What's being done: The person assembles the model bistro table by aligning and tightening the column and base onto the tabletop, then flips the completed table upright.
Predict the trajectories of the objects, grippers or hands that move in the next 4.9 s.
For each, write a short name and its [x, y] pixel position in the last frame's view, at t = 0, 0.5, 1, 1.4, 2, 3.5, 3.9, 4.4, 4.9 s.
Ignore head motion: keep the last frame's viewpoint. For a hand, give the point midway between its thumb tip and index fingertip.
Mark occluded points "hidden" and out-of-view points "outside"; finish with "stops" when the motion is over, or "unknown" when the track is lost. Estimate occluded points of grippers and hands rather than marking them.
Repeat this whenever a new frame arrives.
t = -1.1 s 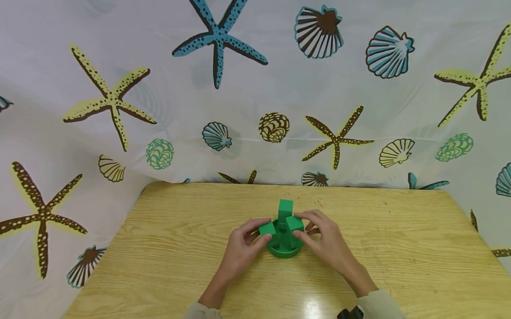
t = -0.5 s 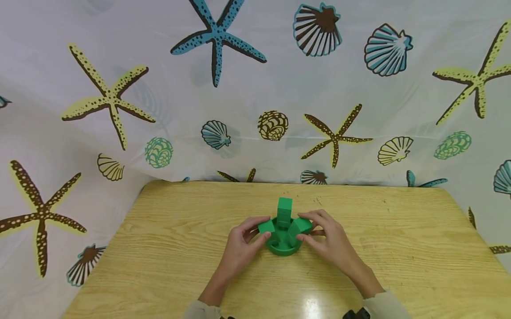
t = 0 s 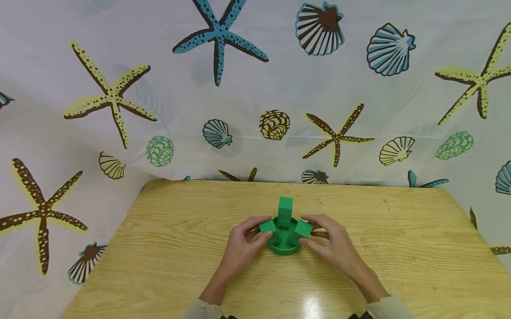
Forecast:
green round model table: [284, 239] [284, 239] [284, 239] [284, 239] [285, 240] [298, 222] [296, 223] stops
green block table leg: [300, 232] [300, 233] [299, 233] [300, 233] [301, 233] [314, 199] [313, 205] hidden hidden
left hand: [257, 218] [257, 219] [257, 219] [258, 219] [261, 224] [265, 213] [264, 212] [267, 213] [268, 213]
right hand: [283, 222] [279, 224] [279, 224] [277, 224] [276, 225] [294, 215] stops

